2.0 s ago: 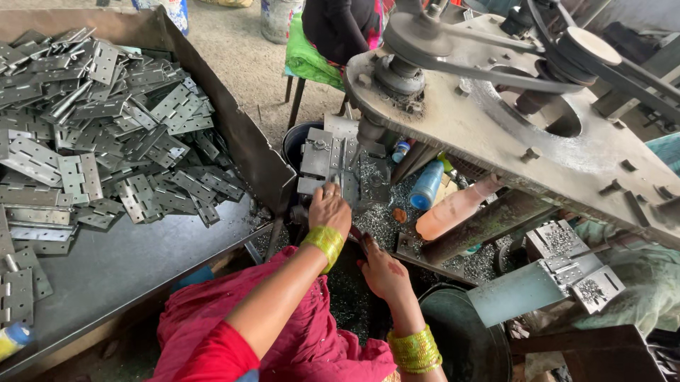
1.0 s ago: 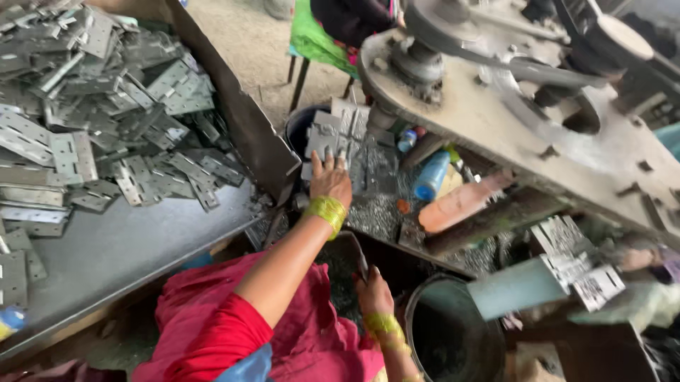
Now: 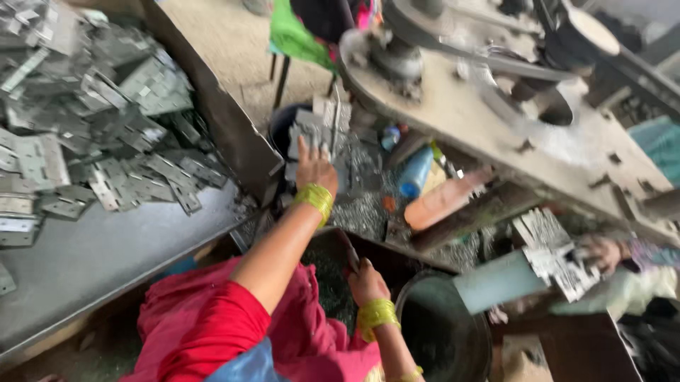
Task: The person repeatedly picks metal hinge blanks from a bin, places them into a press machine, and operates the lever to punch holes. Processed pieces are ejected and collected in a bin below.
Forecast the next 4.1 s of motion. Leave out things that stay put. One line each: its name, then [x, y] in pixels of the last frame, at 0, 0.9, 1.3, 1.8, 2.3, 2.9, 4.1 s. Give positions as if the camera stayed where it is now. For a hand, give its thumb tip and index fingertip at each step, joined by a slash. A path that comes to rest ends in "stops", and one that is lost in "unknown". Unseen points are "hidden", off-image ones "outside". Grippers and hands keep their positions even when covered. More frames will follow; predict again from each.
bent metal lever with reddish handle: [351, 251] [347, 261] [346, 221] [360, 231] [345, 218] [351, 232] [347, 261]
steel hinge: hidden hidden [336, 171] [349, 152] [335, 165] [333, 149] [332, 137]
left hand: [328, 175]/[326, 164] [332, 160]/[326, 149] [329, 198]/[326, 180] [357, 172]/[351, 171] [333, 180]/[324, 176] [334, 173]/[325, 171] [335, 163]/[325, 159]
right hand: [348, 265]/[358, 261] [343, 278]/[352, 277] [365, 223]/[377, 214] [370, 211]/[376, 204] [362, 221]/[366, 218] [354, 251]/[367, 247] [346, 272]/[355, 271]

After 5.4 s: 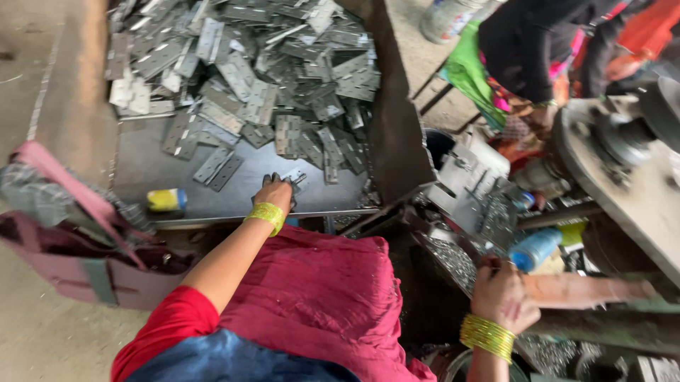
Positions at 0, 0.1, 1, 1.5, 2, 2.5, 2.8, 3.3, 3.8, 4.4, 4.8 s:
bent metal lever with reddish handle: [459, 244] [466, 250] [466, 268] [465, 271] [462, 266] [461, 266] [456, 264] [437, 288] [429, 300] [432, 296] [440, 285]
steel hinge: [459, 170] [459, 170] [459, 170] [459, 170] [459, 170] [459, 170] [465, 175] [469, 172] [472, 170] [481, 163] [488, 157]
steel hinge: [287, 183] [302, 192] [471, 213] [466, 213] [476, 216] [471, 210] [468, 208] [472, 203] [471, 201] [477, 193] [480, 184]
left hand: [284, 195]/[285, 190] [289, 197]/[292, 193] [464, 212]/[466, 214] [455, 225]/[469, 210] [423, 190]/[448, 184] [458, 223]/[471, 218] [466, 233]/[455, 215] [468, 223]/[459, 205] [460, 222]/[452, 212] [461, 216]/[457, 202] [467, 202]/[465, 186]
right hand: [487, 262]/[498, 264] [481, 271]/[493, 269] [461, 287]/[468, 293] [459, 290]/[469, 293] [456, 291]/[465, 296] [452, 288]/[470, 289] [443, 286]/[469, 279] [427, 306]/[439, 305] [424, 311]/[439, 309] [419, 311]/[430, 313] [432, 304]/[443, 302]

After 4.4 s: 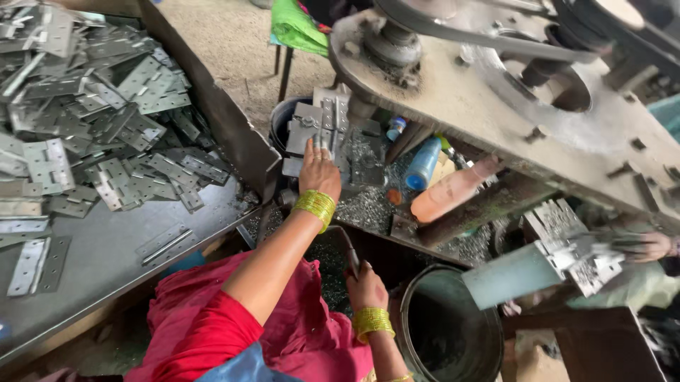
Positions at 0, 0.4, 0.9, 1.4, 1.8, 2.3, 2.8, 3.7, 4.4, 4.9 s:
bent metal lever with reddish handle: [352, 255] [350, 242] [352, 236] [347, 220] [348, 208] [350, 211] [349, 211] [356, 236] [354, 228] [356, 235]
steel hinge: [334, 112] [335, 104] [335, 99] [333, 92] hidden hidden hidden hidden hidden hidden
steel hinge: [331, 144] [331, 135] [331, 128] [332, 133] hidden hidden hidden hidden hidden hidden
steel hinge: hidden hidden hidden hidden [340, 159] [331, 169] [334, 160] [331, 157] [330, 149] [328, 151]
left hand: [332, 171]/[325, 160] [331, 157]/[325, 142] [331, 148]/[325, 134] [331, 165]/[327, 154] [340, 165]/[345, 153] [341, 188]/[320, 167] [338, 173]/[330, 150] [333, 177]/[325, 169] [332, 165]/[325, 154] [328, 174]/[323, 172]
right hand: [346, 275]/[358, 270] [349, 263]/[361, 255] [352, 254]/[364, 250] [360, 236]/[378, 222] [366, 201]/[375, 197] [364, 205]/[373, 205] [361, 211]/[370, 206] [355, 252]/[369, 246] stops

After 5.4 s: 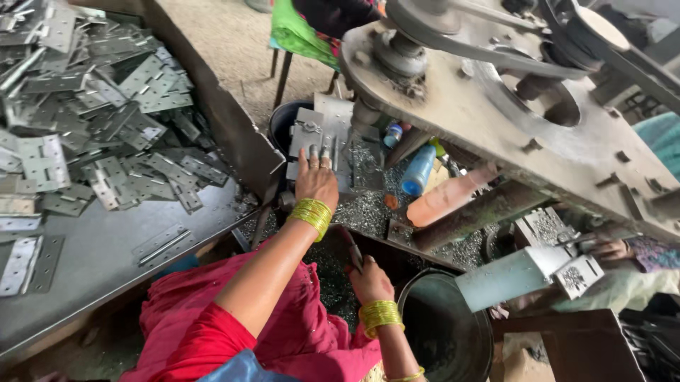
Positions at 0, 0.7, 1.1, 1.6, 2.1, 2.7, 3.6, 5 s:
bent metal lever with reddish handle: [352, 248] [353, 242] [349, 257] [349, 260] [348, 257] [346, 262] [348, 212] [347, 213]
steel hinge: [331, 153] [331, 153] [332, 150] [331, 144] [334, 134] stops
steel hinge: [163, 246] [163, 246] [163, 246] [163, 246] [163, 246] [163, 246] [175, 235] [243, 211]
left hand: [333, 179]/[326, 164] [333, 179]/[327, 171] [331, 172]/[326, 161] [331, 171]/[327, 165] [337, 166]/[331, 157] [334, 162]/[329, 156] [187, 243]/[168, 210] [242, 213]/[248, 200]
right hand: [351, 265]/[363, 262] [353, 261]/[364, 258] [345, 270]/[359, 265] [344, 280]/[355, 279] [343, 274]/[355, 274] [340, 278]/[351, 277] [365, 220]/[378, 208] [356, 222]/[367, 224]

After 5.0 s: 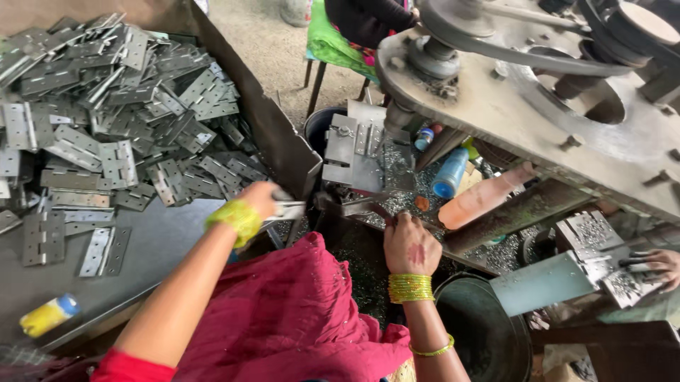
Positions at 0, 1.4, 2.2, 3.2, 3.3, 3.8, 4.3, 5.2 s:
bent metal lever with reddish handle: [380, 212] [381, 220] [381, 219] [379, 217] [376, 216] [381, 255] [381, 255] [384, 244]
steel hinge: [368, 139] [368, 139] [368, 139] [368, 136] [366, 136] [368, 128] [368, 122] [369, 112]
steel hinge: [283, 209] [369, 162] [369, 169] [364, 168] [364, 167] [365, 160] [365, 155] [368, 141]
left hand: [281, 212]/[287, 200] [354, 168]/[355, 151] [368, 187]/[357, 181] [375, 185]/[360, 171] [373, 186]/[359, 175] [368, 184]/[354, 173] [363, 178]/[355, 162] [366, 163]/[360, 155]
right hand: [389, 221]/[400, 224] [380, 234]/[392, 225] [377, 239]/[391, 226] [373, 241]/[389, 222] [374, 241]/[392, 222] [380, 269]/[390, 265] [374, 273]/[385, 270] [384, 262]/[396, 258]

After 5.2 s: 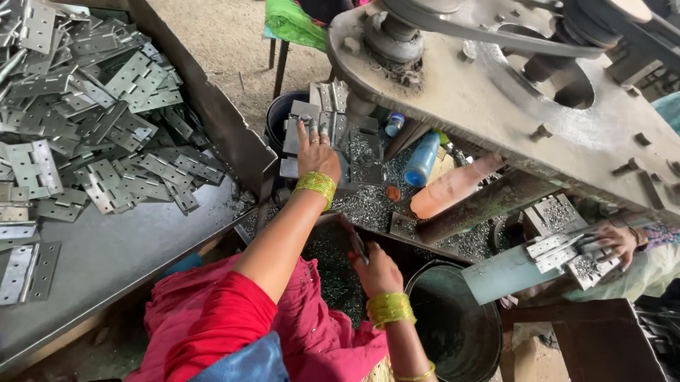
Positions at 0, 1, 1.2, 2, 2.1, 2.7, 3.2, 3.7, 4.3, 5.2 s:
bent metal lever with reddish handle: [354, 238] [354, 241] [347, 215] [347, 210] [346, 210] [349, 211] [348, 213] [348, 219] [349, 247] [352, 232]
steel hinge: [331, 129] [331, 125] [330, 154] hidden hidden hidden hidden hidden hidden hidden
steel hinge: hidden hidden hidden [340, 143] [338, 154] [333, 159] [330, 154] [329, 154] [329, 155] [328, 148]
left hand: [331, 153]/[325, 144] [326, 149]/[323, 137] [325, 188]/[321, 173] [336, 157]/[335, 152] [341, 162]/[335, 161] [330, 175]/[326, 163] [330, 172]/[324, 173] [329, 173]/[321, 168] [329, 178]/[323, 176] [322, 170]/[319, 164]
right hand: [354, 257]/[367, 251] [352, 259]/[368, 255] [358, 227]/[367, 219] [356, 213]/[365, 207] [356, 212]/[365, 209] [355, 215]/[363, 209] [352, 223]/[364, 211] [351, 238]/[365, 228] [349, 264]/[359, 262] [349, 251]/[365, 249]

